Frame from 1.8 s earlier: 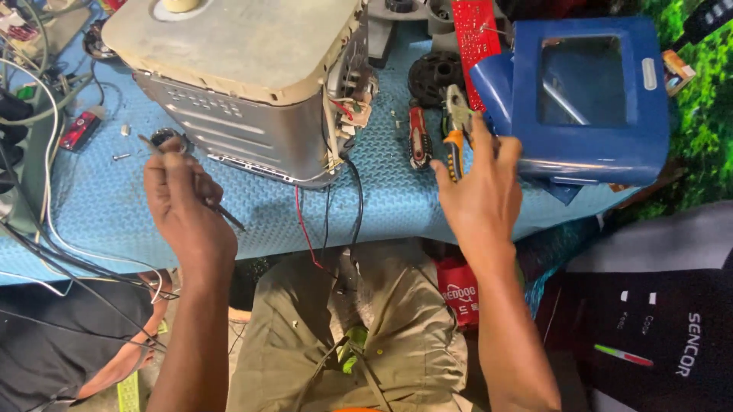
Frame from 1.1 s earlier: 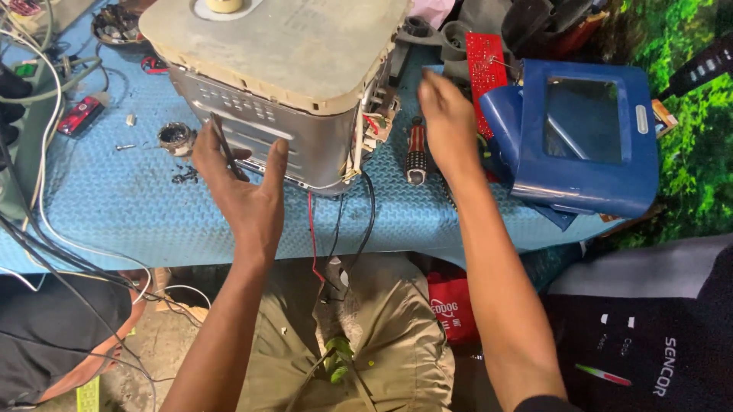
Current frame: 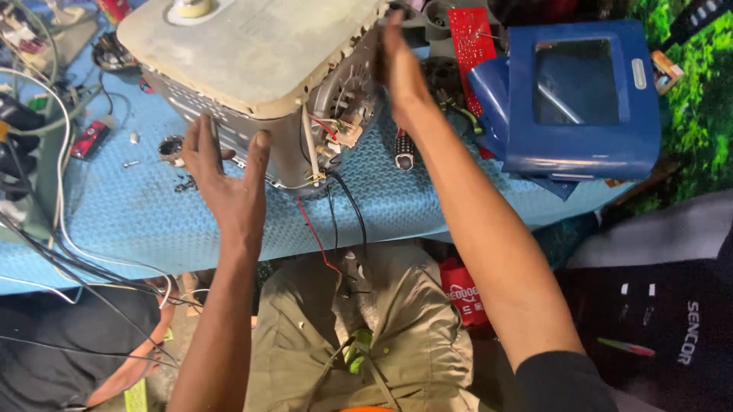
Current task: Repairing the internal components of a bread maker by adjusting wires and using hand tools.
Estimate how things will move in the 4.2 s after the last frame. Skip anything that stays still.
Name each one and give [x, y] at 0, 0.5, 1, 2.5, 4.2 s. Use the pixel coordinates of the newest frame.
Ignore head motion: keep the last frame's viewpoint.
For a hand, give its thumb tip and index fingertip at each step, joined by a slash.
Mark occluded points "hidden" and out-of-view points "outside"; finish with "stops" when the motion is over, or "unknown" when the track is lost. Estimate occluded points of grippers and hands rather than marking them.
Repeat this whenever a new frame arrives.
orange-handled pliers: hidden [454, 141] [454, 141] [428, 138] [450, 140]
thin metal screwdriver shaft: [215, 140] [184, 139] hidden hidden hidden
metal bread maker body with cream base: [263, 80] [280, 94] [282, 106] [253, 126] [253, 126]
left hand: [257, 137]/[207, 112] [202, 129]/[191, 89] [172, 116]/[186, 99] unknown
right hand: [404, 16]/[388, 19] [409, 54]/[382, 48] [388, 104]/[378, 76] [424, 157]/[431, 141] [441, 149]/[456, 129]

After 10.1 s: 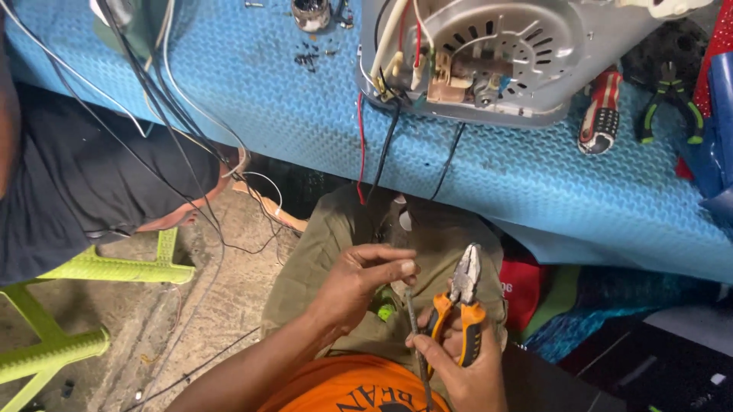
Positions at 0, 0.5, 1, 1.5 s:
orange-handled pliers: [459, 307] [460, 316] [465, 316] [470, 294]
thin metal screwdriver shaft: [416, 340] [419, 348] [423, 345] [434, 313]
left hand: [412, 269]/[416, 257] [312, 36]/[310, 26] [272, 41]/[277, 26] [441, 376]/[475, 380]
right hand: [421, 334]/[440, 294] [420, 351]/[438, 315] [426, 347]/[445, 312] [443, 320]/[436, 311]

